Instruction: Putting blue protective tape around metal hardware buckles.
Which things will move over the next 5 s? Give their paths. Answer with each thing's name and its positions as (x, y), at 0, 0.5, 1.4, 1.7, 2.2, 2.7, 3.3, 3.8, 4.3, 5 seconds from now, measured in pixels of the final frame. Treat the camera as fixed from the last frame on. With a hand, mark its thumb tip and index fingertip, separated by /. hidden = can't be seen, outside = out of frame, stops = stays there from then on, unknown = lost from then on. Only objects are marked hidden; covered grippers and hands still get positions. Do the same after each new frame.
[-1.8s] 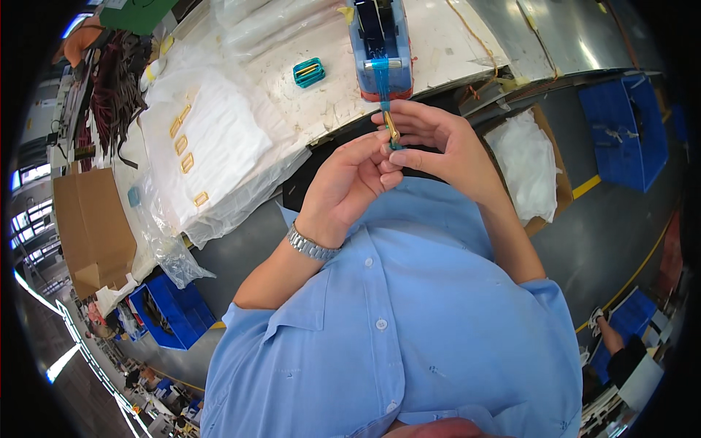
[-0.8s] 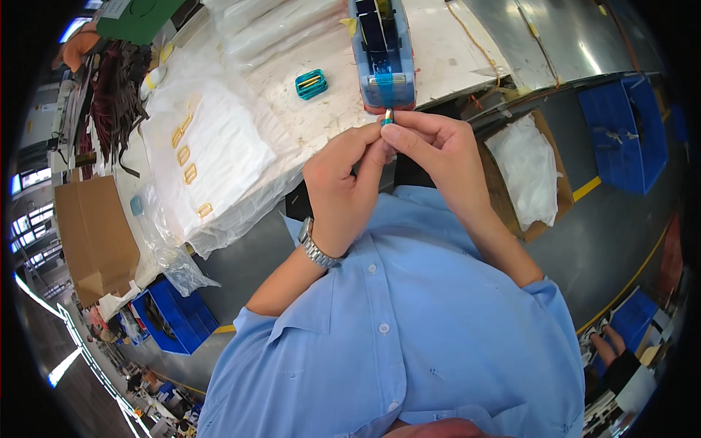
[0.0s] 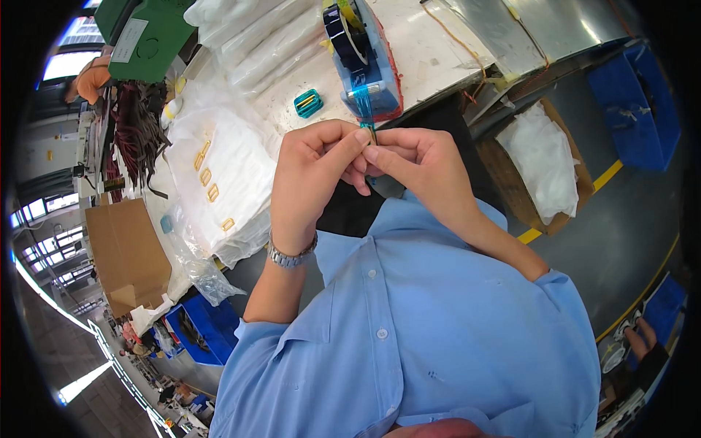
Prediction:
gold metal buckle: (370, 134) (369, 126) (376, 137) (375, 140) (374, 139) (372, 131) (370, 123) (371, 115) (386, 160) (297, 115)
blue protective tape strip: (365, 112) (364, 103) (366, 105) (367, 107) (367, 106) (364, 101) (363, 99) (363, 96) (361, 89) (361, 89)
left hand: (363, 131)/(371, 145) (359, 131)/(365, 148) (358, 133)/(368, 150) (364, 132)/(369, 147) (371, 131)/(372, 146) (372, 117)/(366, 139) (356, 140)/(351, 118) (367, 139)/(365, 110) (382, 176)/(379, 148) (303, 128)/(291, 110)
right hand: (372, 149)/(362, 147) (369, 151)/(362, 127) (377, 157)/(361, 118) (376, 161)/(374, 116) (373, 162)/(369, 115) (372, 153)/(368, 116) (366, 138)/(362, 124) (365, 126)/(365, 126) (396, 163)/(387, 151) (376, 152)/(366, 139)

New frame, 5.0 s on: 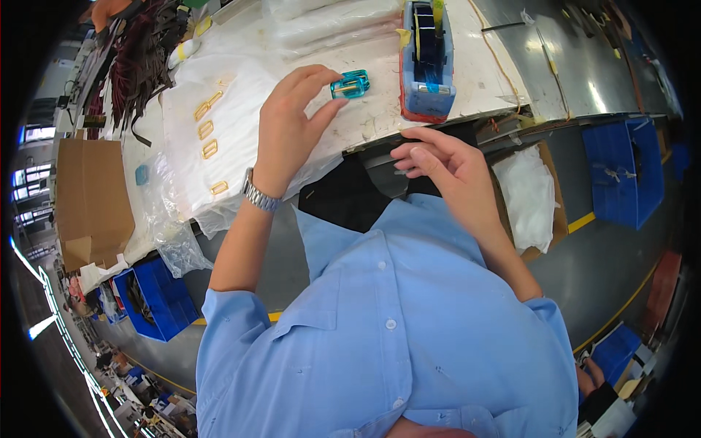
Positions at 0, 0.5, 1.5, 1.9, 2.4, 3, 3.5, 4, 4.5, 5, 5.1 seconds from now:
gold metal buckle: (219, 187) (219, 187) (219, 187) (218, 189) (213, 189) (191, 166) (416, 133) (429, 129) stops
blue protective tape strip: (432, 87) (428, 83) (437, 128) (433, 126) (425, 129) (425, 129) (423, 127) (421, 116) (420, 105) (419, 101) (419, 98)
left hand: (345, 103)/(339, 81) (346, 86)/(342, 61) (202, 154)/(201, 150) (219, 191)/(219, 186) (216, 192)/(211, 184) (180, 170)/(179, 166) (388, 123)/(391, 129) (405, 118)/(409, 124) (410, 116)/(414, 122) stops
right hand: (420, 148)/(407, 133) (443, 73)/(434, 81) (436, 149)/(428, 147) (436, 144)/(427, 145) (426, 149)/(420, 153) stops

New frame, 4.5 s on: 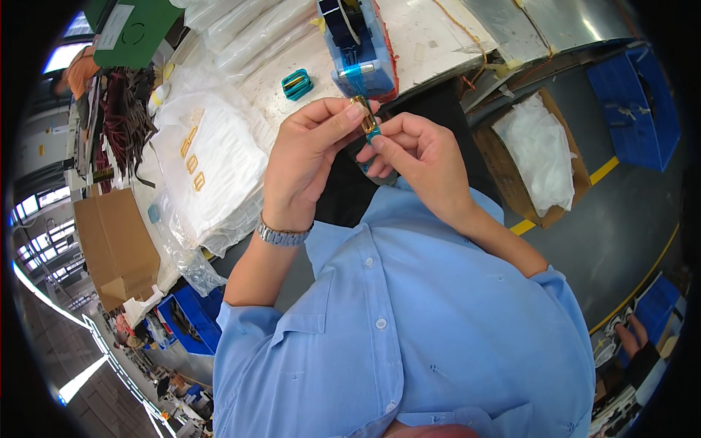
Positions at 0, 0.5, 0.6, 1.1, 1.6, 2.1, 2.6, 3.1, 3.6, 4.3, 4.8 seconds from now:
gold metal buckle: (365, 115) (363, 114) (363, 113) (357, 103) (363, 102) (369, 119) (363, 104) (365, 99) (373, 102) (375, 144) (354, 168)
blue protective tape strip: (359, 90) (356, 86) (357, 83) (355, 78) (356, 83) (362, 91) (357, 84) (357, 78) (360, 77) (356, 68) (356, 68)
left hand: (349, 106)/(359, 109) (346, 105)/(358, 107) (347, 105)/(359, 107) (346, 93)/(358, 104) (369, 129)/(363, 120) (368, 134)/(368, 124) (361, 101)/(363, 111) (349, 96)/(356, 106) (365, 97)/(379, 97) (369, 138)/(376, 133) (354, 167)/(353, 170)
right hand: (378, 140)/(374, 143) (370, 144)/(373, 102) (366, 145)/(366, 94) (355, 122)/(355, 91) (363, 122)/(363, 106) (380, 116)/(371, 127) (370, 123)/(360, 101) (371, 110)/(361, 110) (373, 92)/(370, 111) (382, 153)/(377, 153) (369, 170)/(353, 150)

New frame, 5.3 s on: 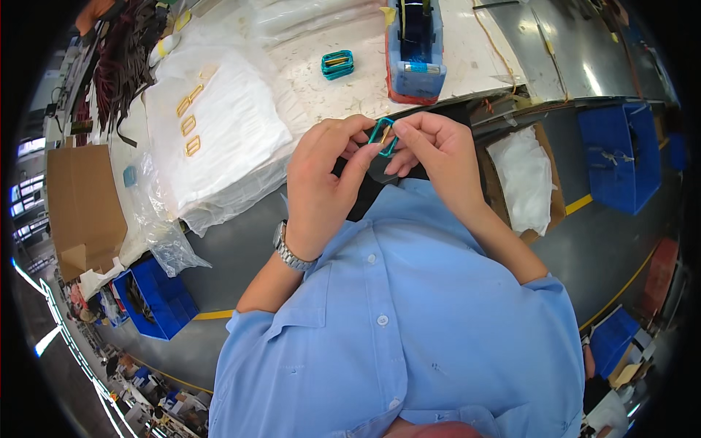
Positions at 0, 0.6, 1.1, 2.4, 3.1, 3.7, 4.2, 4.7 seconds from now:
gold metal buckle: (384, 137) (327, 65) (337, 56) stops
gold metal buckle: (193, 146) (193, 146) (193, 146) (194, 142) (367, 140) (417, 142) (416, 144) (412, 140)
blue protective tape strip: (417, 66) (417, 66) (413, 66) (428, 119) (416, 126) (407, 107) stops
left hand: (376, 151)/(370, 131) (321, 79)/(323, 49) (336, 72)/(336, 42) (191, 152)/(189, 148) (340, 139)/(358, 127) (401, 140)/(408, 138) stops
right hand: (398, 129)/(389, 138) (376, 129)/(360, 123) (430, 57)/(427, 65) (423, 146)/(418, 152) (417, 157)/(410, 161) (419, 160)/(409, 158) (418, 162)/(409, 161) (417, 170)/(412, 161)

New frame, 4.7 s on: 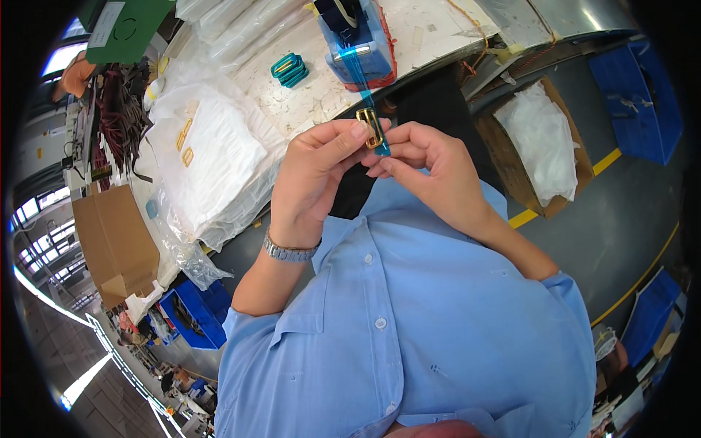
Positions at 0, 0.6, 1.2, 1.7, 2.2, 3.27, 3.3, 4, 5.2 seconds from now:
gold metal buckle: (369, 128) (369, 125) (370, 114) (366, 112) (365, 110) (352, 89) (353, 87) (356, 100) (356, 109)
blue protective tape strip: (364, 93) (361, 87) (360, 78) (355, 72) (354, 71) (345, 64) (347, 63) (349, 68) (349, 74)
left hand: (356, 128)/(369, 127) (354, 122)/(372, 123) (359, 100)/(374, 114) (362, 96)/(373, 114) (366, 89)/(376, 111) (361, 112)/(362, 99) (362, 106)/(364, 96) (352, 104)/(359, 121) (352, 93)/(341, 120)
right hand: (387, 157)/(380, 148) (387, 149)/(379, 97) (370, 145)/(367, 89) (366, 140)/(362, 92) (363, 136)/(362, 85) (368, 105)/(357, 91) (372, 102)/(358, 89) (358, 123)/(342, 112) (357, 134)/(351, 94)

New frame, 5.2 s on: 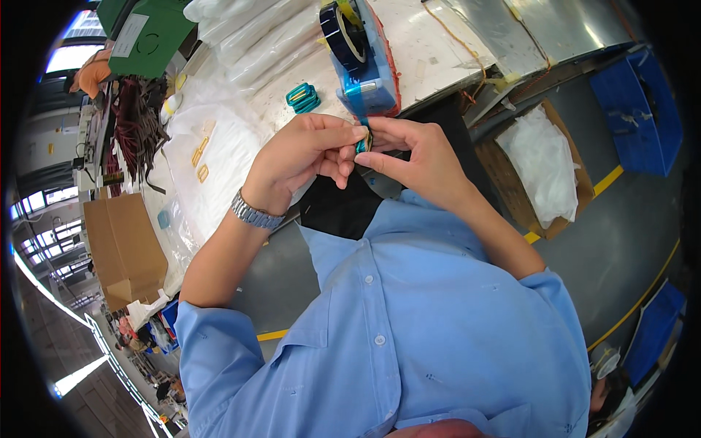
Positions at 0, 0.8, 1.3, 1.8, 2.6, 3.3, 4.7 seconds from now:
gold metal buckle: (364, 140) (364, 129) (362, 112) (384, 159) (354, 191) (301, 93) (287, 92)
blue protective tape strip: (358, 108) (355, 106) (356, 94) (350, 89) (350, 89) (350, 89) (355, 80)
left hand: (361, 124)/(349, 149) (364, 152)/(362, 139) (360, 123)/(366, 118) (374, 159)/(384, 161) (351, 193)/(345, 166) (305, 104)/(299, 81) (205, 148)/(201, 137)
right hand: (364, 162)/(360, 124) (367, 134)/(362, 133) (373, 130)/(364, 113) (382, 174)/(378, 151) (368, 175)/(367, 178) (428, 91)/(414, 90) (372, 82)/(376, 85)

